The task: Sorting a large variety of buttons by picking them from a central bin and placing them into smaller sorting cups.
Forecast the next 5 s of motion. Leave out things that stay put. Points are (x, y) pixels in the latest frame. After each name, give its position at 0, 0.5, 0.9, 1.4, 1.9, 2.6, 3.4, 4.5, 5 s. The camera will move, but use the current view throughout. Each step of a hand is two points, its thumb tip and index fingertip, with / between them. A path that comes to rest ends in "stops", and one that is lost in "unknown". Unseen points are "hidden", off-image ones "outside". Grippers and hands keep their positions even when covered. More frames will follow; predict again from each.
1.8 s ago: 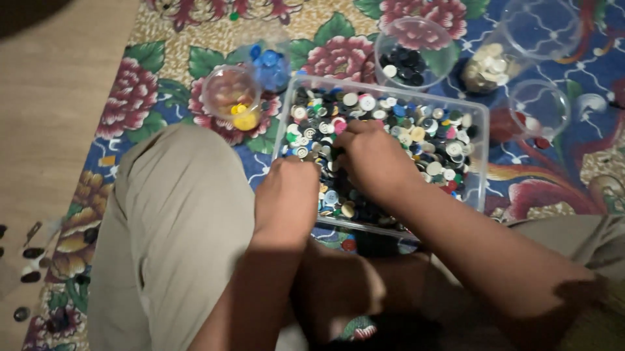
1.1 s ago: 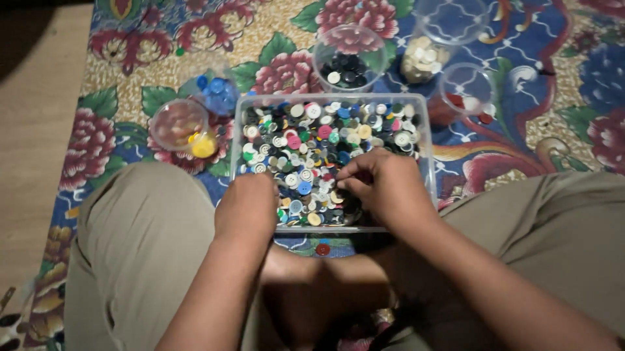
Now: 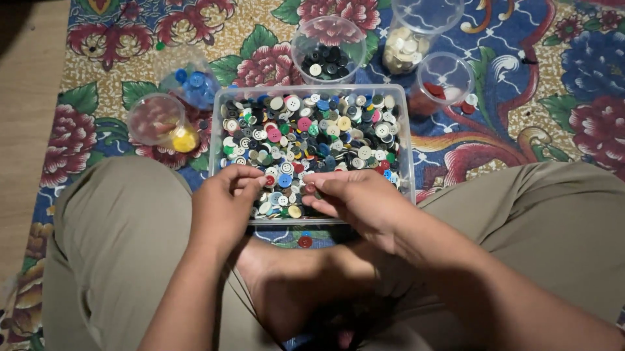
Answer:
left hand: (260, 185)/(261, 179) (278, 191)/(272, 182) (278, 196)/(278, 191) (291, 167)/(292, 158) (300, 178)/(297, 175) (310, 171)/(317, 161) (301, 182)/(304, 175) (311, 196)/(315, 193) (306, 198)/(312, 194)
right hand: (319, 183)/(309, 180) (318, 184)/(315, 175) (338, 182)/(333, 172) (338, 185)/(333, 175) (334, 182)/(330, 166) (325, 177)/(328, 166) (408, 100)/(403, 91) (353, 190)/(339, 183) (344, 196)/(333, 198)

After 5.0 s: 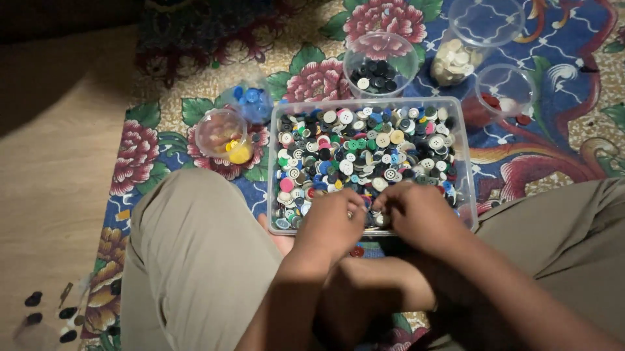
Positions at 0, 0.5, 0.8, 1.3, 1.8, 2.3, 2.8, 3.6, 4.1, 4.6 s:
off-white button: hidden hidden hidden hidden hidden hidden hidden (397, 167) (425, 167) (428, 171)
white four-hole button: hidden hidden hidden hidden hidden hidden hidden hidden (389, 185) (406, 179)
left hand: (357, 213)/(361, 209) (344, 202)/(326, 175) (348, 208)/(343, 181) (311, 177)/(320, 163) (350, 195)/(358, 187) (337, 188)/(336, 180) (335, 171)/(334, 167) (337, 160)/(338, 156) (384, 182)/(384, 181) (394, 188)/(399, 173)
right hand: (394, 211)/(381, 213) (394, 184)/(392, 165) (378, 206)/(373, 180) (395, 188)/(387, 178) (397, 216)/(393, 206) (371, 182)/(368, 166) (377, 185)/(380, 179) (398, 180)/(401, 159) (437, 174)/(430, 165) (439, 176)/(428, 168)

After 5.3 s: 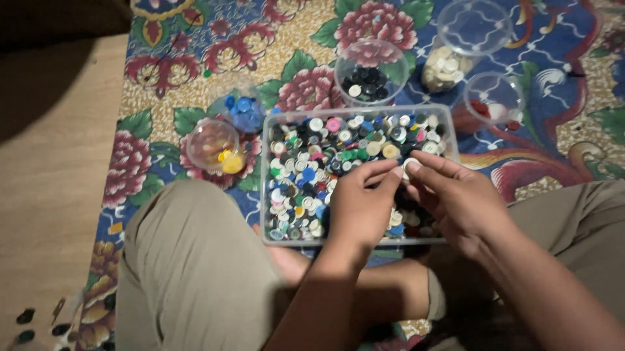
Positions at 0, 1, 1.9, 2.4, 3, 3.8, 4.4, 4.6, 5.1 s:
left hand: (395, 176)/(396, 166) (366, 229)/(373, 197) (358, 224)/(362, 187) (356, 226)/(361, 190) (356, 234)/(376, 210) (368, 222)/(377, 220) (352, 209)/(357, 195) (369, 234)/(377, 217) (357, 232)/(362, 218)
right hand: (419, 171)/(412, 158) (459, 178)/(450, 158) (401, 184)/(401, 166) (410, 167)/(408, 165) (435, 201)/(427, 196) (418, 201)/(418, 202) (421, 203)/(412, 198) (433, 217)/(426, 209) (411, 188)/(416, 178)

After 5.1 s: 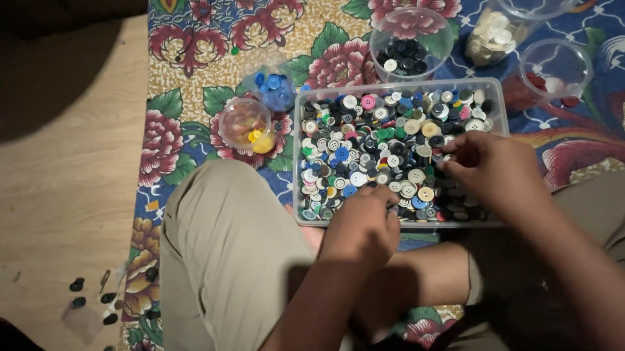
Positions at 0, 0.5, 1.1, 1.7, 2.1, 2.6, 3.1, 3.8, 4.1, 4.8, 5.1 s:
left hand: (388, 216)/(393, 202) (390, 216)/(391, 211) (388, 216)/(389, 209) (387, 217)/(388, 211) (387, 215)/(389, 208) (386, 216)/(389, 210) (414, 216)/(395, 156) (384, 181)/(378, 173) (341, 159)/(327, 139) (376, 172)/(377, 167) (381, 178)/(370, 153)
right hand: (448, 168)/(453, 157) (431, 177)/(423, 161) (427, 178)/(433, 180) (418, 75)/(415, 105) (428, 104)/(415, 124) (420, 203)/(417, 184) (436, 172)/(441, 148) (437, 184)/(432, 174) (454, 181)/(448, 163) (439, 189)/(433, 178) (413, 173)/(404, 158)

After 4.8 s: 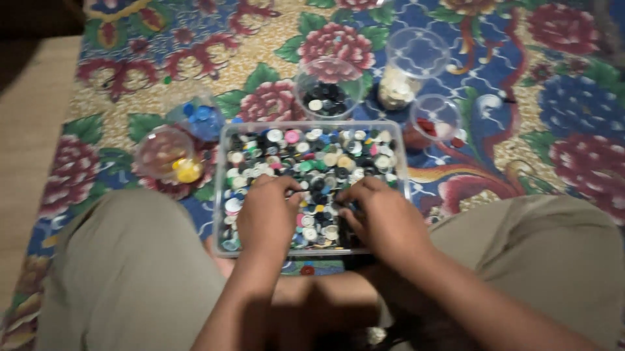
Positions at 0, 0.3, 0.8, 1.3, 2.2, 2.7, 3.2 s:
small black button: hidden hidden hidden (349, 205) (343, 197) (343, 192) hidden
left hand: (297, 199)/(299, 194) (299, 204)/(290, 181) (318, 210)/(314, 202) (330, 209)/(333, 201) (323, 203)/(325, 202) (313, 195)/(314, 196) (314, 195)/(313, 202)
right hand: (349, 215)/(345, 205) (330, 200)/(323, 187) (355, 214)/(354, 195) (349, 213)/(349, 205) (348, 199)/(345, 197) (344, 202)/(346, 212) (342, 136)/(349, 150)

